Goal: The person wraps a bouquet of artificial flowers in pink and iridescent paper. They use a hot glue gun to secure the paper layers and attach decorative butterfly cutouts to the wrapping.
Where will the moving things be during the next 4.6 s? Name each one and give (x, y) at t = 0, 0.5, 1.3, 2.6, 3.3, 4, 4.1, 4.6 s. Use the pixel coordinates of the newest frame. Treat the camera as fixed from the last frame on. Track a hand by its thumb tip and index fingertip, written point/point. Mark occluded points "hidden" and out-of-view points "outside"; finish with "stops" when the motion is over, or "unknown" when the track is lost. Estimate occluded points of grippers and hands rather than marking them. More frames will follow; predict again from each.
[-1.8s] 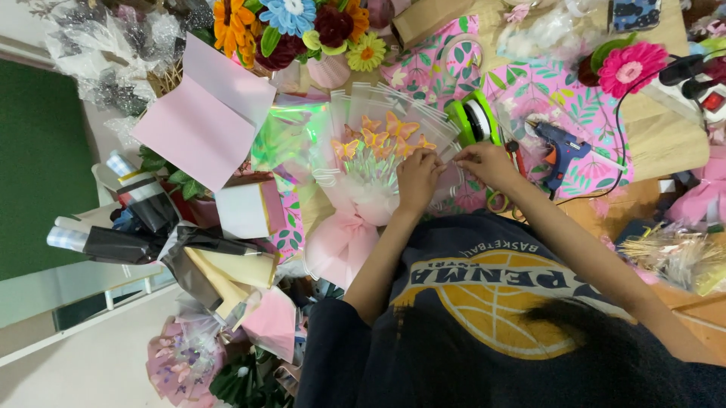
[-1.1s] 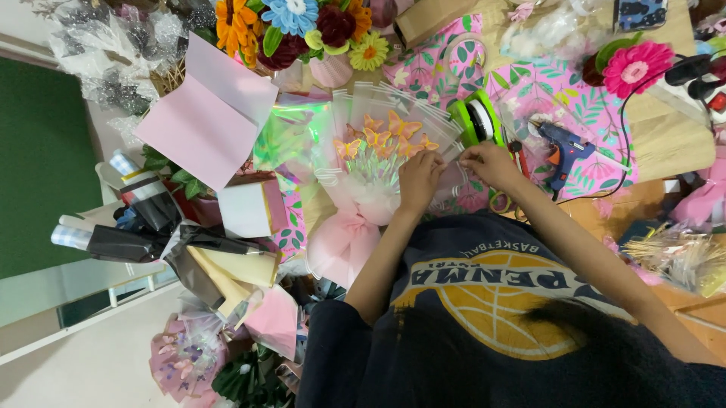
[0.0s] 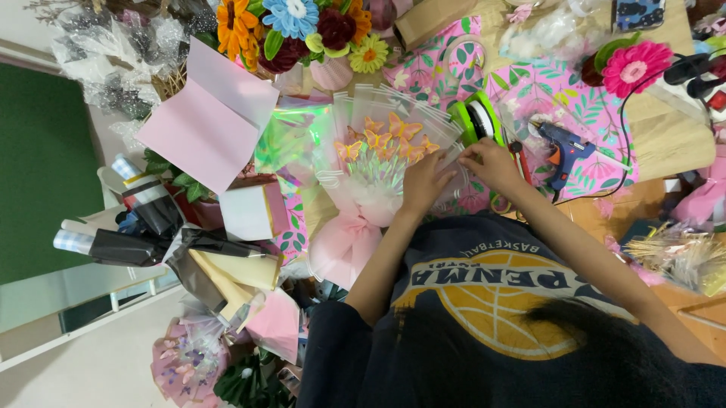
left hand: (458, 172)/(446, 153) (452, 164)/(449, 155) (453, 164)/(450, 156) (446, 164)/(445, 153) (405, 159)/(405, 152) (376, 158)/(378, 157) (353, 173)/(362, 175) (327, 243)/(327, 238)
right hand: (460, 160)/(462, 157) (463, 156)/(468, 152) (459, 165)/(465, 152) (457, 162)/(459, 162) (461, 157)/(458, 162) (547, 157)/(561, 170) (546, 157)/(561, 172) (567, 148)/(577, 153)

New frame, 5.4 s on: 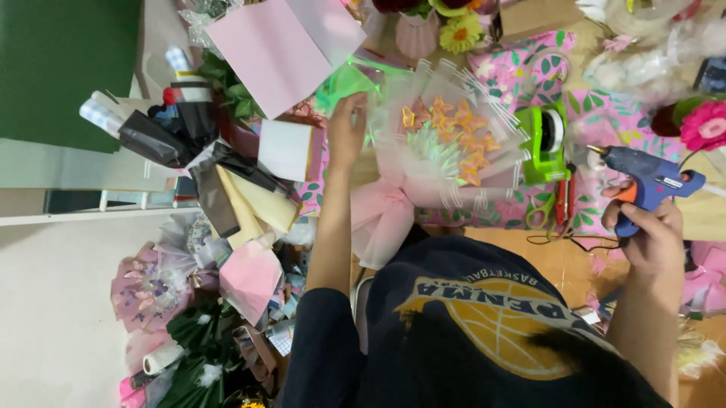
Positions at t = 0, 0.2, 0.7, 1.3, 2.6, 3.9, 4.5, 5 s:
blue hot glue gun: (652, 178) (579, 137) (463, 62) (449, 61) (462, 55) (443, 46) (439, 58) (658, 146)
left hand: (361, 110)/(366, 96) (377, 99)/(389, 85) (386, 91)/(392, 78) (417, 73)/(420, 71) (416, 73)/(419, 67) (413, 76)/(416, 68) (412, 76)/(414, 68) (402, 81)/(412, 78)
right hand: (625, 206)/(618, 195) (557, 160)/(548, 174) (457, 85)/(460, 95) (449, 84)/(460, 92) (461, 84)/(473, 92) (444, 66)/(456, 86) (445, 83)/(458, 101) (694, 168)/(677, 170)

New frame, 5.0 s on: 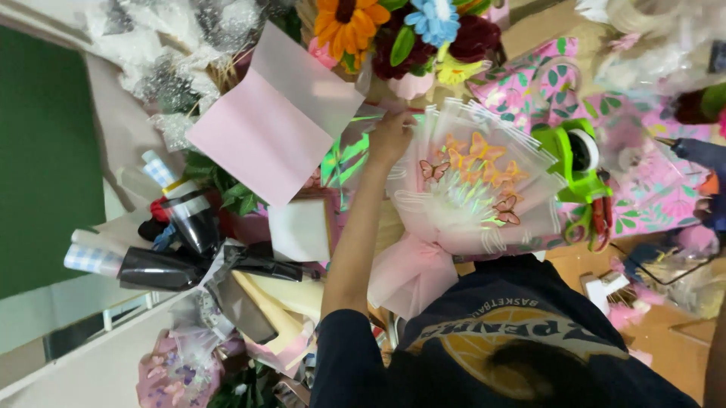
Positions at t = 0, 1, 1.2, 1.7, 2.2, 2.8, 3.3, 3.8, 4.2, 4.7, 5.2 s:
blue hot glue gun: (712, 162) (642, 183) (645, 185) (645, 185) (645, 185) (645, 185) (645, 185) (645, 185) (645, 185) (645, 185) (641, 180)
left hand: (405, 131)/(414, 124) (406, 137)/(420, 128) (405, 138)/(416, 129) (407, 135)/(418, 127) (411, 135)/(418, 123) (414, 131)/(410, 110) (412, 131)/(411, 111) (382, 130)/(380, 118) (344, 183)/(338, 175) (357, 298)/(364, 298) (441, 316)/(448, 315)
right hand: outside/(724, 170) (643, 189)/(658, 215) (660, 158)/(662, 164) (430, 139)/(423, 126) (428, 139)/(422, 124) (431, 133)/(430, 115) (431, 129)/(428, 116) (493, 117)/(493, 102) (603, 166)/(608, 163) (655, 214)/(675, 219) (623, 200)/(631, 206)

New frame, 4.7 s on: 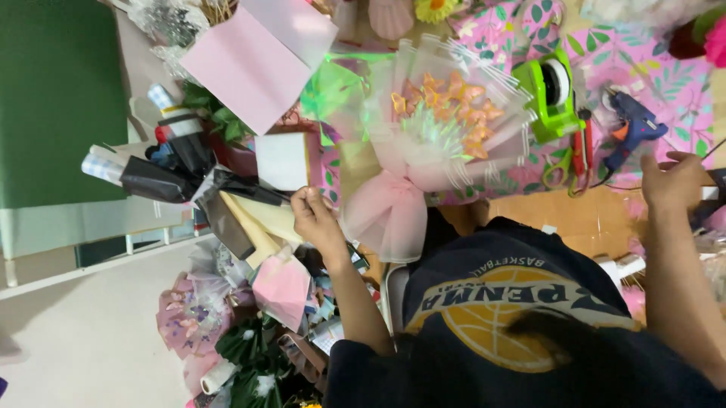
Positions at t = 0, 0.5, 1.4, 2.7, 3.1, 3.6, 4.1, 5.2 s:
blue hot glue gun: (638, 122) (640, 117) (651, 120) (553, 161) (545, 154) (553, 161) (669, 152) outside
left hand: (309, 191)/(318, 195) (388, 215)/(398, 217) (443, 170)/(445, 160) (481, 165)/(478, 165) (480, 162)/(475, 164) (474, 157)/(473, 163) (487, 158)/(485, 145) (488, 161)/(487, 152)
right hand: (647, 149)/(672, 156) (619, 139)/(629, 148) (667, 130)/(644, 131) (539, 166)/(551, 179) (534, 161)/(545, 174) (552, 171)/(552, 170) (668, 156)/(664, 174) outside

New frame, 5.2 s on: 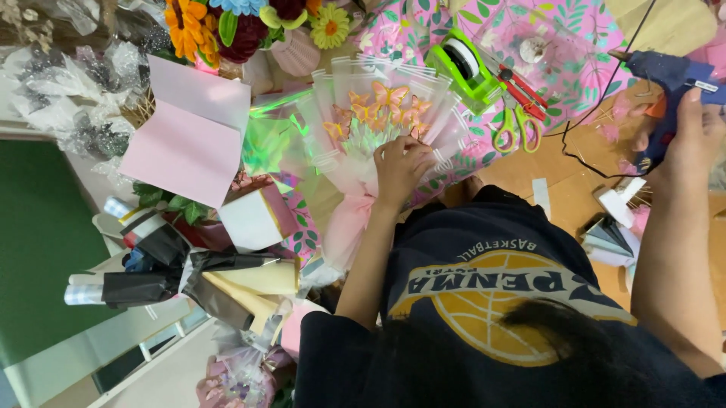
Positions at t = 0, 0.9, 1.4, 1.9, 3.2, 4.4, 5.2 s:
blue hot glue gun: (678, 77) (432, 108) (327, 94) (309, 95) (321, 100) (357, 40) (417, 22)
left hand: (435, 161)/(430, 153) (289, 167)/(286, 156) (315, 129)/(315, 122) (311, 141)/(310, 139) (308, 143)/(306, 139) (321, 130)/(302, 119) (323, 125)/(297, 108)
right hand: (691, 88)/(673, 85) (444, 118)/(449, 122) (333, 101)/(354, 100) (319, 102)/(339, 101) (328, 106)/(346, 109) (370, 46)/(386, 59) (433, 24)/(432, 45)

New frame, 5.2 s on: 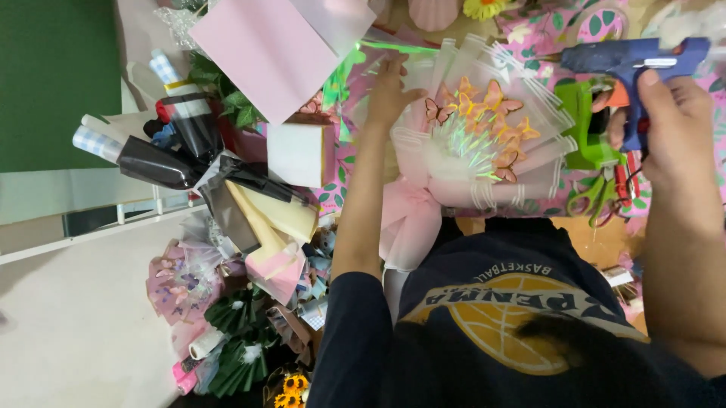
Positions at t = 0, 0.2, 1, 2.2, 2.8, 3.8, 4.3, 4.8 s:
blue hot glue gun: (641, 62) (703, 81) outside (678, 154) (679, 151) (679, 161) stops
pink-wrapped butterfly bouquet: (457, 148) (457, 148) (457, 148) (457, 148) (457, 148) (457, 148) (443, 171) (407, 186)
left hand: (425, 91)/(408, 58) (396, 95)/(390, 79) (505, 217)/(493, 184) (397, 208)/(399, 205) (401, 202)/(403, 205) (398, 175)/(391, 162) (401, 200)/(392, 178) (375, 241)/(361, 192)
right hand: (647, 70)/(620, 88) (683, 159)/(653, 134) outside (663, 171)/(666, 168) (664, 169)/(670, 165) (560, 220)/(557, 217) (417, 215)/(422, 199) (407, 234)/(432, 204)

